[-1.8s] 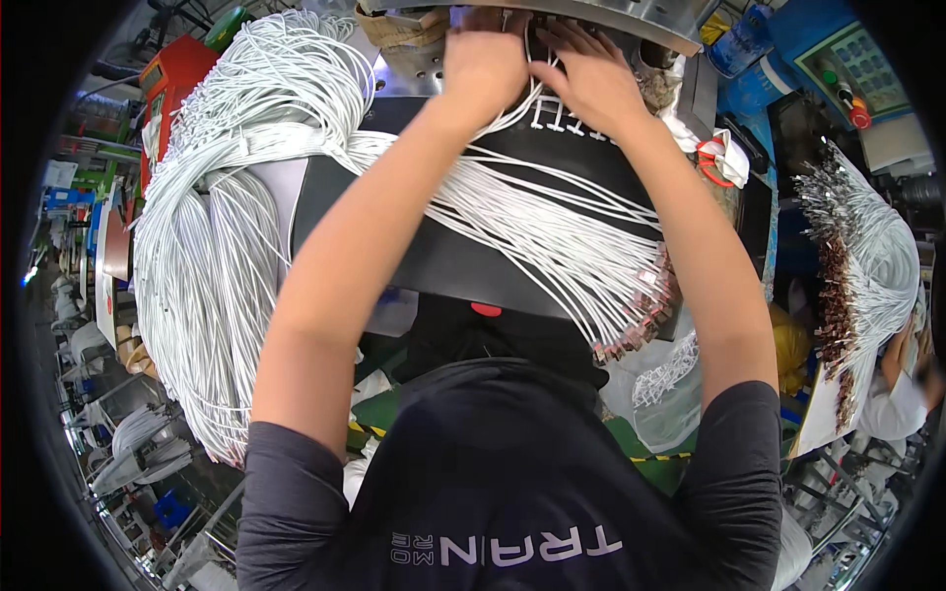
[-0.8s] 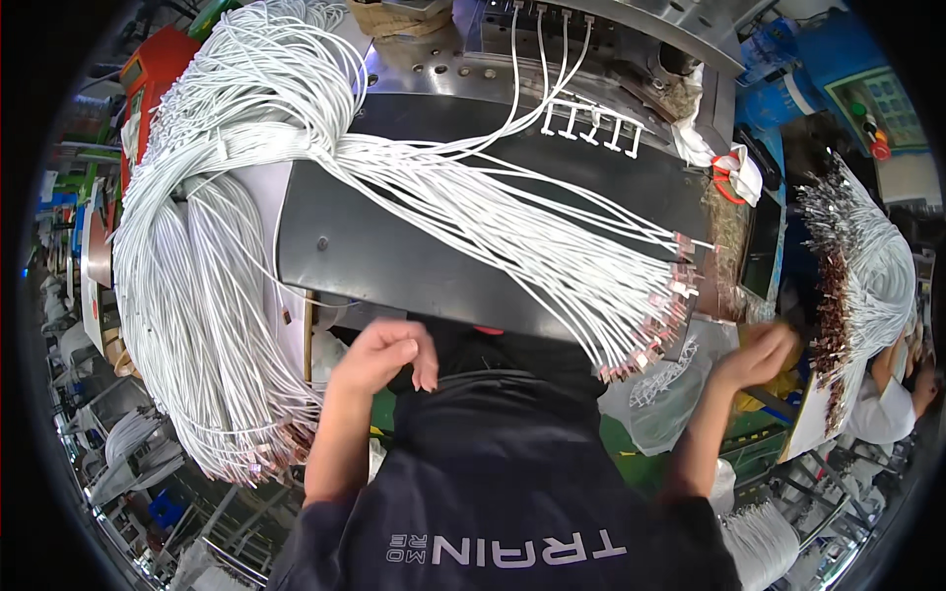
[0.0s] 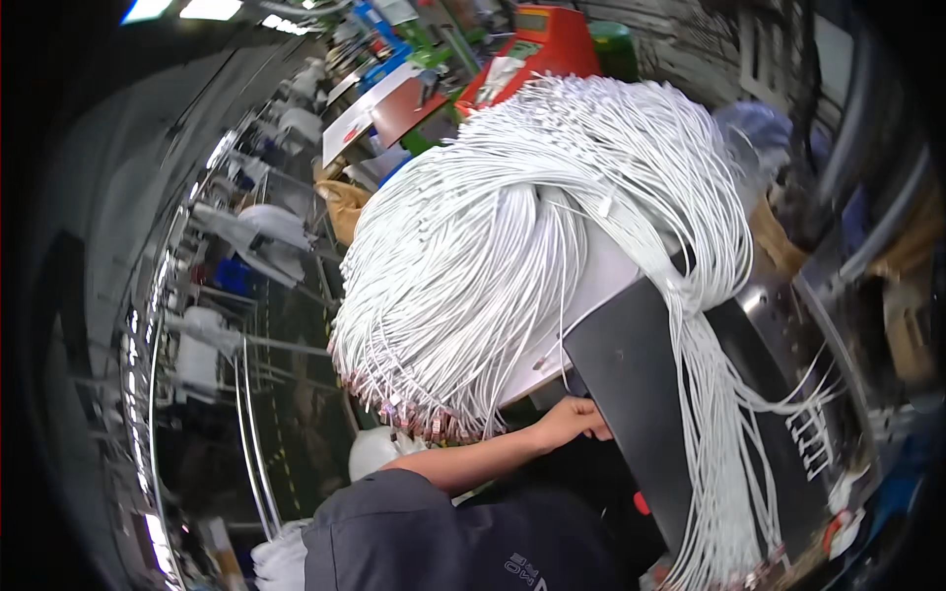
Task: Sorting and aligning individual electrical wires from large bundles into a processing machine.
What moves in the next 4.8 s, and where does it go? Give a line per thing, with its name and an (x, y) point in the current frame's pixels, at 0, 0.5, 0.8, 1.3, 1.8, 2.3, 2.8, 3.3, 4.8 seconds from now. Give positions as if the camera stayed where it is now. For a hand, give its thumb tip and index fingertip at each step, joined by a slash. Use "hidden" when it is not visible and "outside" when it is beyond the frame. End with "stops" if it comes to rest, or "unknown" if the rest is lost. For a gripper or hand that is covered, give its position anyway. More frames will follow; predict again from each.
set of four white cables: hidden hidden hidden hidden hidden hidden (780, 459) (779, 443) (703, 504)
bundle of white cables with connectors: (717, 458) (717, 458) (717, 458) (720, 470) (737, 466) (744, 494) (732, 546) stops
left hand: (606, 415)/(610, 426) (593, 419)/(593, 424) (637, 531)/(681, 492) (700, 464)/(768, 415) (739, 393)/(736, 366) (740, 391)/(738, 376) (777, 450)/(777, 433) (767, 439)/(776, 422) (746, 512)/(737, 520)
right hand: (655, 590)/(667, 588) (677, 577)/(674, 576) outside/(748, 590) outside outside (804, 517)/(833, 483) (772, 478)/(783, 464) (780, 460)/(791, 450) (785, 477)/(780, 449)

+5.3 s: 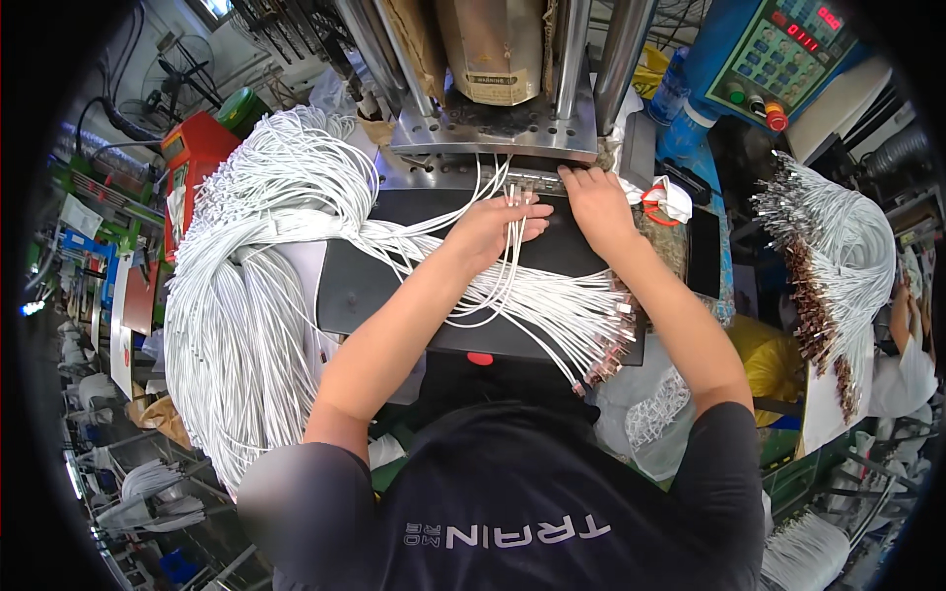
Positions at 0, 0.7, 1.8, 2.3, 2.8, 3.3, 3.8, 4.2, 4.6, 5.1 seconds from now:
white plastic runner frame: hidden hidden hidden hidden hidden hidden hidden hidden (524, 189) (543, 207)
metal connector holder bar: (535, 182) (542, 198) (549, 212) (550, 215) (548, 214) (547, 220) (531, 230) (531, 230) (531, 230) (509, 182)
set of four white cables: (488, 180) (488, 180) (488, 180) (488, 180) (488, 180) (488, 180) (503, 170) (477, 133) hidden hidden
set of four white cables: (513, 239) (527, 257) (522, 259) (522, 265) (518, 268) (520, 275) (530, 286) (530, 286) (530, 286) (510, 239)
left hand: (528, 198)/(536, 199) (552, 239)/(551, 244) (537, 223)/(537, 237) (531, 235)/(526, 244) (516, 230)/(514, 240) (516, 235)/(514, 246) (490, 140)/(488, 152) (414, 143)/(420, 153) (390, 243)/(386, 254) (524, 285)/(518, 277)
right hand: (572, 196)/(564, 172) (568, 213)/(553, 200) (550, 235)/(551, 219) (553, 238)/(556, 222) (555, 239)/(556, 220) (557, 243)/(554, 228) (545, 119)/(549, 106) (548, 96)/(553, 96) (550, 171)/(554, 151) (558, 191)/(557, 179)

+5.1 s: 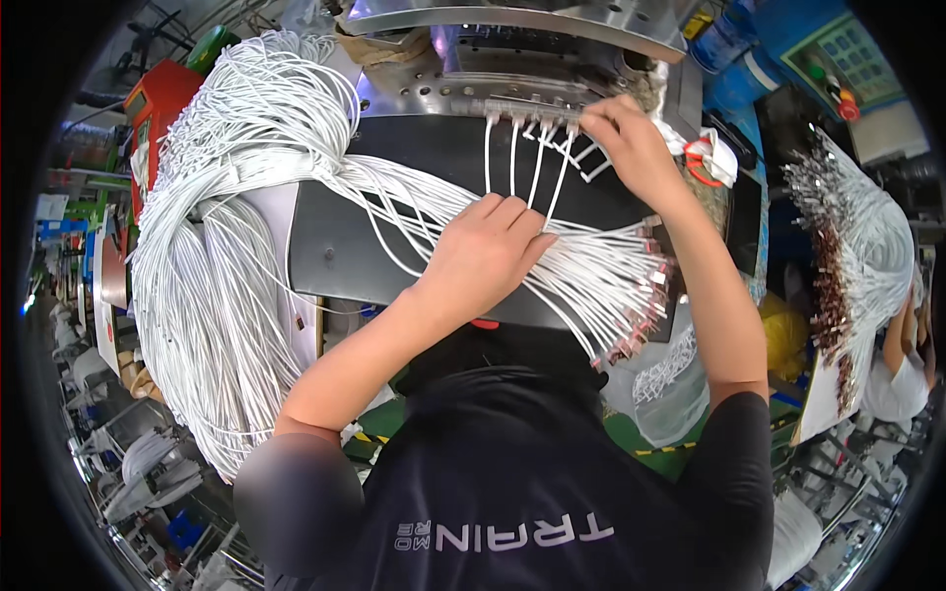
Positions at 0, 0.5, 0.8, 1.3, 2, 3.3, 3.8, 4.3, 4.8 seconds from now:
white plastic runner frame: (573, 148) (573, 148) (573, 148) (573, 148) (573, 148) (573, 148) (739, 361) hidden hidden
set of four white cables: (525, 180) (522, 51) (507, 95) (523, 97) (517, 121) stops
bundle of white cables with connectors: (569, 266) (569, 266) (569, 266) (569, 266) (569, 266) (569, 266) (551, 246) (551, 228) (551, 255)
left hand: (543, 241)/(536, 230) (557, 86)/(530, 95) (499, 59)/(497, 40) (503, 43)/(501, 15) (372, 304)/(387, 312) (579, 352)/(596, 275) (431, 210)/(451, 169) (452, 213)/(437, 182) (459, 188)/(456, 180)
right hand: (587, 127)/(585, 111) (572, 10)/(581, 13) (525, 64)/(534, 29) (538, 64)/(551, 44) (608, 363)/(616, 347) (667, 237)/(652, 226) (750, 332)/(726, 335) (719, 307)/(738, 288) (584, 189)/(590, 143)

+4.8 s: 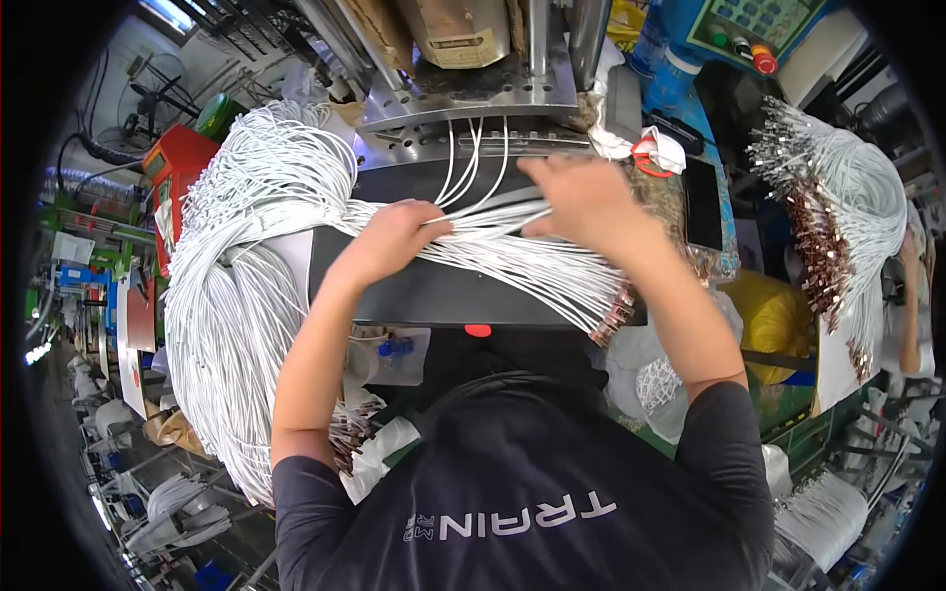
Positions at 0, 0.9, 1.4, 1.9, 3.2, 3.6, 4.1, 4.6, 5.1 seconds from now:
metal connector holder bar: (520, 143) (520, 143) (520, 143) (520, 143) (523, 136) (535, 170) (542, 172) (546, 167) (561, 164)
set of four white cables: hidden (504, 210) (498, 187) (491, 169) (507, 208) (510, 214) (517, 232) (523, 223) (531, 223)
bundle of white cables with connectors: (510, 251) (533, 265) stops
left hand: (443, 218)/(441, 212) (481, 219)/(470, 210) (466, 200)/(454, 195) (459, 186)/(449, 185) (512, 167)/(527, 172) (522, 177)/(534, 186) (549, 208)/(548, 214) (539, 196)/(543, 208) (535, 191)/(536, 202)
right hand: (544, 203)/(542, 164) (531, 217)/(539, 202) (545, 210)/(547, 204) (557, 195)/(556, 185) (555, 147)/(543, 123) (554, 185)/(548, 175) (560, 176)/(547, 168) (567, 189)/(559, 177) (568, 189)/(570, 178)

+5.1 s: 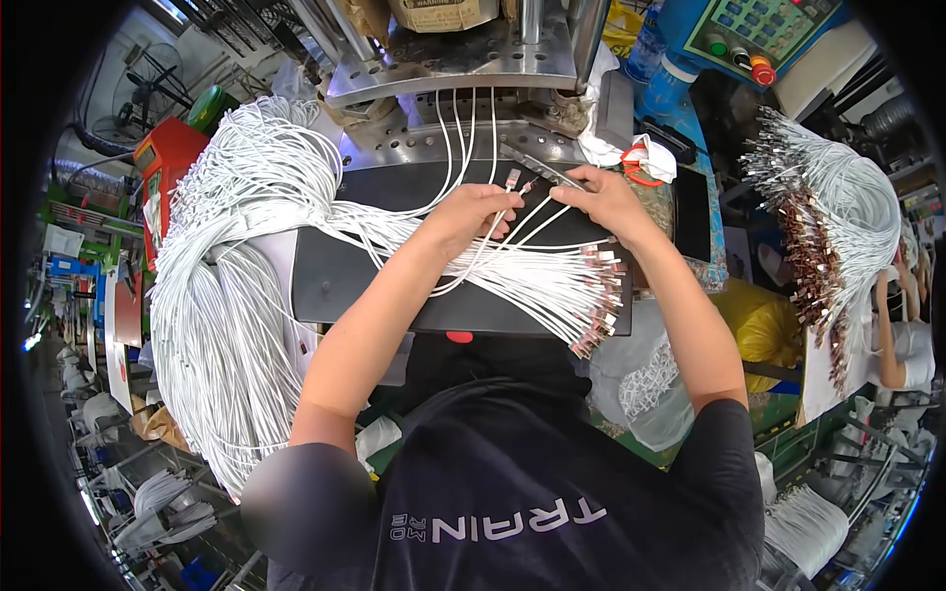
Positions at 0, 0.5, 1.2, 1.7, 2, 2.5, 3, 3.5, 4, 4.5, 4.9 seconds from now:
white plastic runner frame: hidden hidden hidden hidden hidden hidden (497, 152) (509, 169) stops
metal connector holder bar: (547, 170) (549, 183) (546, 189) (540, 191) (531, 200) (531, 200) (531, 200) (537, 197) (495, 73) hidden hidden
set of four white cables: (463, 148) (463, 148) (463, 148) (463, 148) (458, 129) (415, 133) hidden hidden hidden hidden hidden
set of four white cables: (514, 229) (523, 228) (517, 237) (519, 239) (510, 252) (510, 252) (510, 252) (525, 238) (465, 136) (468, 143) (471, 151)
left hand: (520, 197)/(521, 208) (529, 203)/(522, 213) (510, 202)/(508, 214) (516, 198)/(504, 214) (487, 141)/(442, 121) (420, 152)/(428, 161) (319, 217)/(316, 226) (522, 269)/(528, 245) (488, 188)/(470, 192) (470, 102)/(468, 85) (464, 104)/(456, 72)
right hand: (554, 195)/(556, 184) (545, 207)/(556, 193) (553, 216)/(557, 200) (557, 218)/(561, 204) (540, 134)/(549, 116) (509, 50)/(519, 43) (527, 133)/(534, 105) (581, 224)/(567, 196) (520, 67)/(523, 61) (493, 88)/(497, 72) (478, 100)/(485, 77)

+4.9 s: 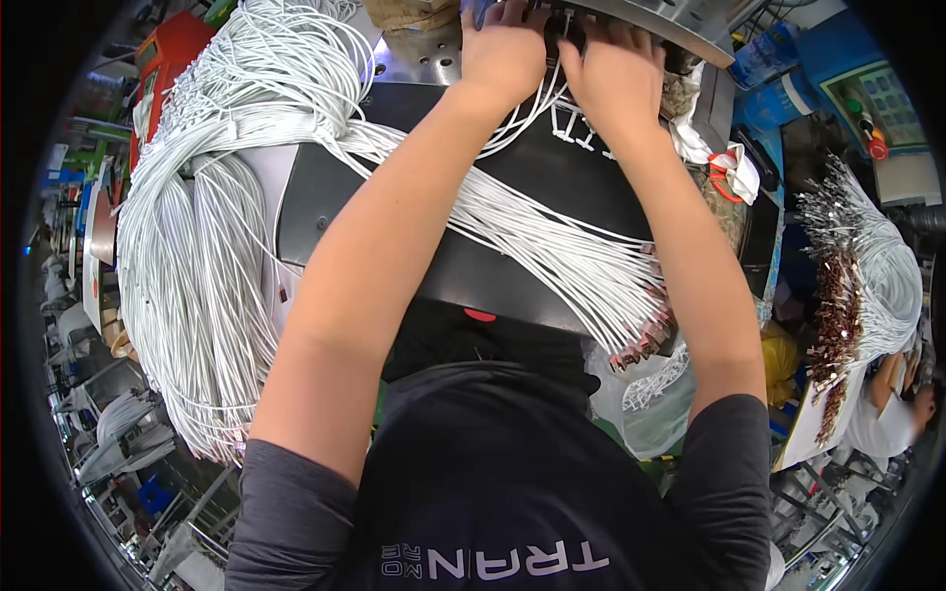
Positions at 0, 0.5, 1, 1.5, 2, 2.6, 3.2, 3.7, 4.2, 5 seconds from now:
white plastic runner frame: (579, 130) (579, 130) (579, 130) (579, 130) (579, 130) (603, 197) hidden hidden hidden hidden
set of four white cables: (544, 92) (533, 74) stops
bundle of white cables with connectors: (547, 244) (547, 244) (547, 244) (547, 244) (547, 244) (547, 244) (528, 212) (525, 195) (535, 220) (590, 260)
left hand: (544, 35)/outside (456, 283)/(473, 284) (370, 280)/(382, 287) (388, 288)/(402, 292) (438, 303)/(446, 307) (537, 273)/(559, 199) (400, 121)/(396, 96) (457, 135)/(460, 114) (505, 148)/(481, 145) (586, 206)/(590, 226)
right hand: (569, 35)/(584, 12) (760, 264)/(752, 258) (607, 375)/(609, 360) (615, 381)/(620, 383) (543, 376)/(536, 362) (644, 246)/(626, 239) (743, 340)/(754, 330) (644, 160)/(645, 99) (605, 194)/(598, 159) (675, 124)/(642, 108)

